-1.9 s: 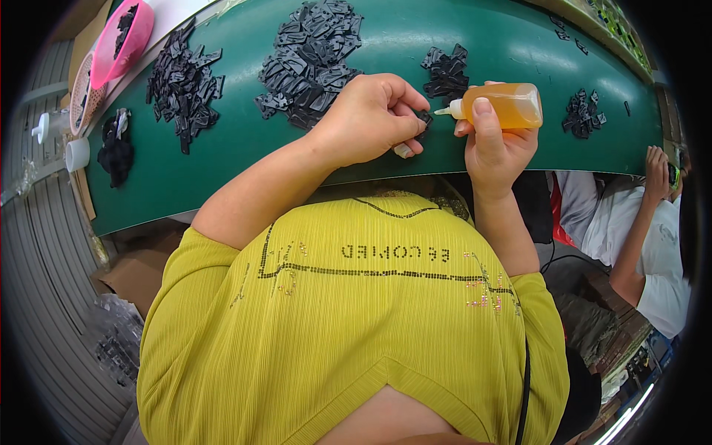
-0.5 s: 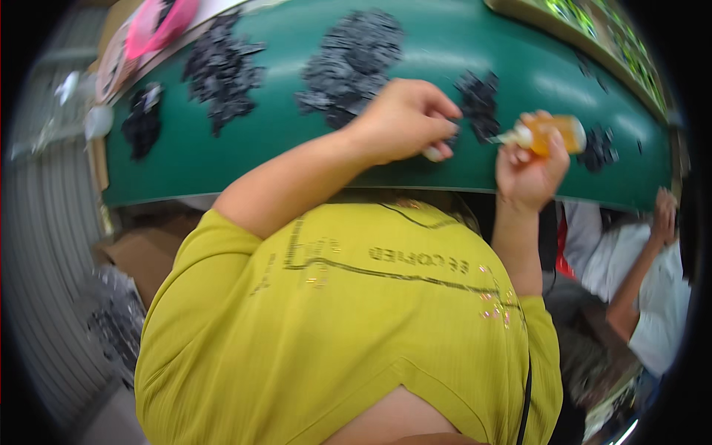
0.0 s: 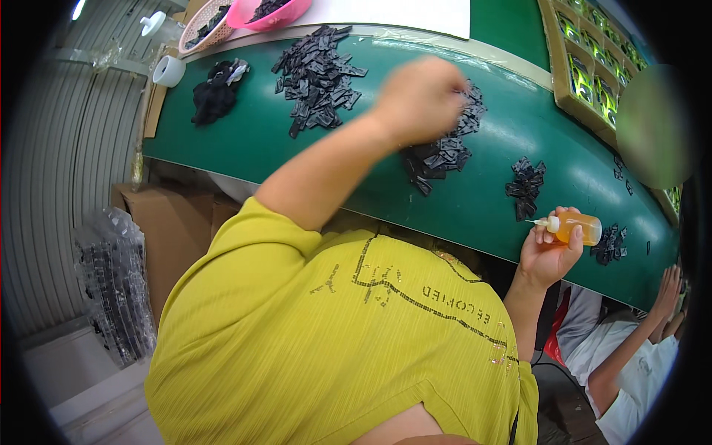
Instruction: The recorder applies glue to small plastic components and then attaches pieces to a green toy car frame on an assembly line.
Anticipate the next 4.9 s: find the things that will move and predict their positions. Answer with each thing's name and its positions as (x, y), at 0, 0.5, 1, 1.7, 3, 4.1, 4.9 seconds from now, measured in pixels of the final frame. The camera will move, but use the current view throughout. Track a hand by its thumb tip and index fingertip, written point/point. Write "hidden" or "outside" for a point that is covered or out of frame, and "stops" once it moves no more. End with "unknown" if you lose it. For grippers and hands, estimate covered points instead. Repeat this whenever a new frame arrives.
glue bottle with amber liquid: (574, 229) (570, 220) (564, 224) (572, 223) (573, 223) (557, 222) (552, 226)
left hand: (459, 103)/(456, 90) (357, 69)/(350, 63) (347, 67)/(340, 60) (353, 74)/(343, 67) (472, 136)/(475, 126) (498, 206)/(499, 201) (504, 202)/(502, 197)
right hand: (579, 229)/(572, 207) (572, 220)/(571, 204) (561, 222)/(564, 210) (573, 222)/(568, 201) (572, 221)/(571, 206) (547, 211)/(556, 207) (536, 221)/(550, 206)

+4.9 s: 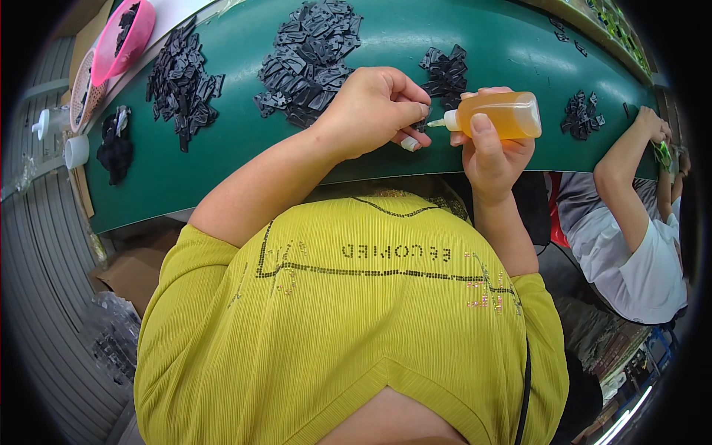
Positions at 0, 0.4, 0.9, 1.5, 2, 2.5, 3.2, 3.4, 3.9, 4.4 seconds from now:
glue bottle with amber liquid: (497, 116) (495, 116) (530, 98) (516, 82) (182, 86) (133, 134) (133, 113) (135, 117) (134, 179) (118, 158)
black and grey rag: (115, 147) (115, 147) (115, 147) (115, 147) (129, 153) (146, 160) (141, 159) (106, 160) (110, 172) (110, 172)
left hand: (427, 109)/(425, 104) (428, 110)/(426, 107) (431, 91)/(428, 85) (181, 76)/(173, 75) (126, 158)/(124, 164) (139, 168)/(137, 167) (104, 177)/(104, 180) (81, 182)/(73, 184) (150, 166)/(126, 140) (143, 144)/(131, 136)
right hand: (474, 117)/(485, 93) (469, 118)/(485, 93) (545, 100)/(522, 73) (538, 81)/(507, 51) (190, 71)/(198, 63) (136, 123)/(146, 109) (132, 96)/(143, 92) (136, 90)/(144, 94) (144, 128)/(163, 159) (149, 134)/(175, 153)

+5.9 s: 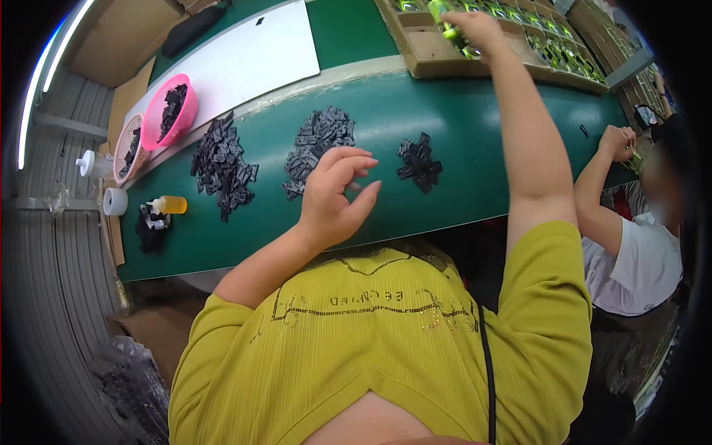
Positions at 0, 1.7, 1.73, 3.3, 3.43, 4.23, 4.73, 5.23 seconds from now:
green toy car body: (454, 30) (458, 169) (459, 170) (457, 172) (457, 173) (459, 163) (448, 171) (443, 174)
black plastic door panel: hidden hidden hidden (533, 164) (512, 167) (457, 186) (454, 165) (447, 160)
left hand: (372, 185)/(373, 159) (444, 186)/(452, 153) (443, 185)/(451, 152) (439, 187)/(448, 160) (448, 182)/(456, 144) (449, 193)/(455, 179) (433, 164)/(436, 152) (437, 166)/(438, 154)
right hand: (446, 20)/(448, 24) (557, 148)/(554, 145) (553, 153)/(553, 149) (529, 168)/(529, 168) (511, 180)/(510, 179) (466, 187)/(469, 182) (467, 174)/(466, 168) (462, 162)/(461, 159)

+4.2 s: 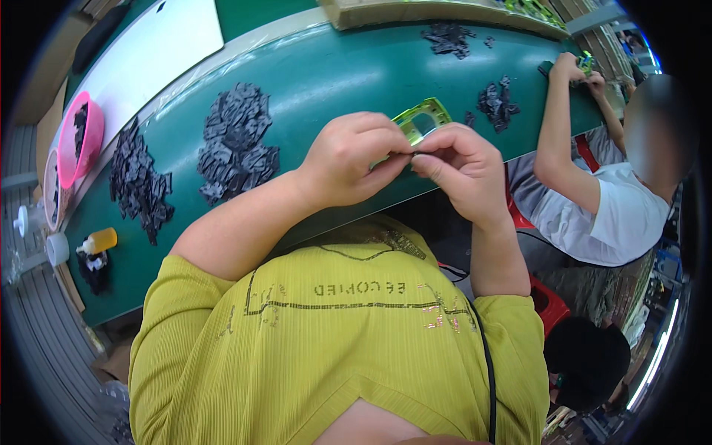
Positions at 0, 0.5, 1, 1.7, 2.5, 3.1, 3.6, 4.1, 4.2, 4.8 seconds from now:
green toy car body: (412, 126) (398, 134) (391, 138) (391, 146) (395, 158) (402, 130) (408, 129) (400, 134) stops
black plastic door panel: (412, 155) (405, 128) (395, 121) (393, 129) hidden hidden hidden hidden hidden hidden
black plastic door panel: hidden hidden hidden hidden hidden (491, 46) (502, 48) (394, 143) stops
left hand: (403, 163)/(409, 147) (378, 128)/(380, 113) (383, 130)/(383, 115) (380, 135)/(378, 125) (377, 143)/(375, 135) (389, 148)/(391, 108) (392, 142)/(398, 102) (387, 146)/(400, 107) stops
right hand: (423, 155)/(427, 148) (423, 137)/(420, 130) (414, 123)/(413, 119) (409, 128)/(412, 120) (403, 144)/(413, 141) (488, 37)/(495, 45) (503, 39)/(498, 33) (417, 145)/(408, 135) (416, 142)/(408, 133) (415, 147)/(409, 142)

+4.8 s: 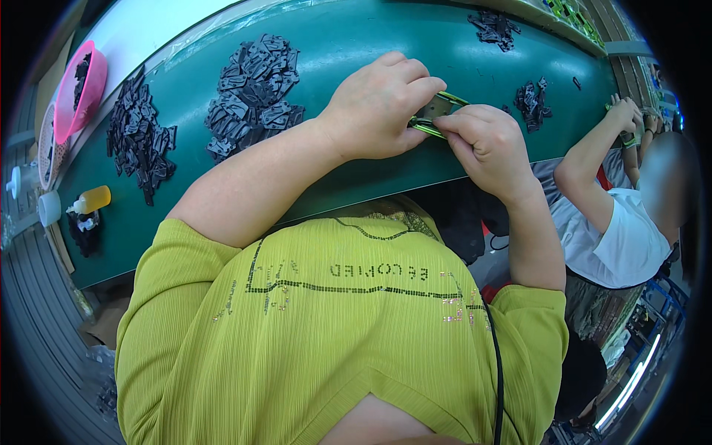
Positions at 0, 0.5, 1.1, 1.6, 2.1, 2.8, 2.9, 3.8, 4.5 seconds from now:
green toy car body: (434, 113) (433, 114) (432, 117) (436, 117) (443, 110) (452, 138) (444, 163) (442, 168) (450, 129)
left hand: (420, 123)/(442, 86) (421, 125)/(439, 87) (419, 127)/(432, 98) (419, 128)/(423, 120) (415, 125)/(425, 119) (444, 138)/(461, 117) (443, 137)/(454, 112) (444, 105)/(437, 117) (443, 85)/(430, 99)
right hand: (451, 131)/(445, 124) (451, 133)/(440, 125) (451, 127)/(441, 104) (441, 134)/(440, 106) (453, 136)/(447, 104) (469, 143)/(469, 117) (463, 142)/(464, 131) (471, 133)/(469, 124) (505, 90)/(502, 88)

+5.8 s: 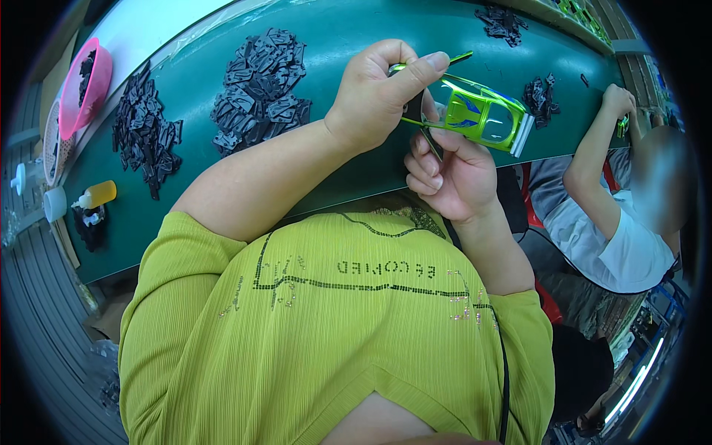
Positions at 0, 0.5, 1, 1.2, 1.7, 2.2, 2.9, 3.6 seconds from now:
green toy car body: (462, 109) (462, 106) (448, 85) (448, 84) (451, 90) (457, 106) (449, 92) (438, 85)
left hand: (436, 62)/(419, 79) (438, 63)/(421, 79) (419, 45)/(410, 65) (416, 45)/(408, 62) (417, 41)/(411, 63) (425, 50)/(413, 72) (419, 46)/(408, 68) (409, 41)/(405, 60)
right hand: (442, 127)/(428, 145) (441, 122)/(430, 145) (446, 128)/(433, 118) (432, 133)/(446, 123) (445, 119)/(417, 121) (437, 121)/(424, 143) (442, 128)/(434, 148) (421, 121)/(429, 108)

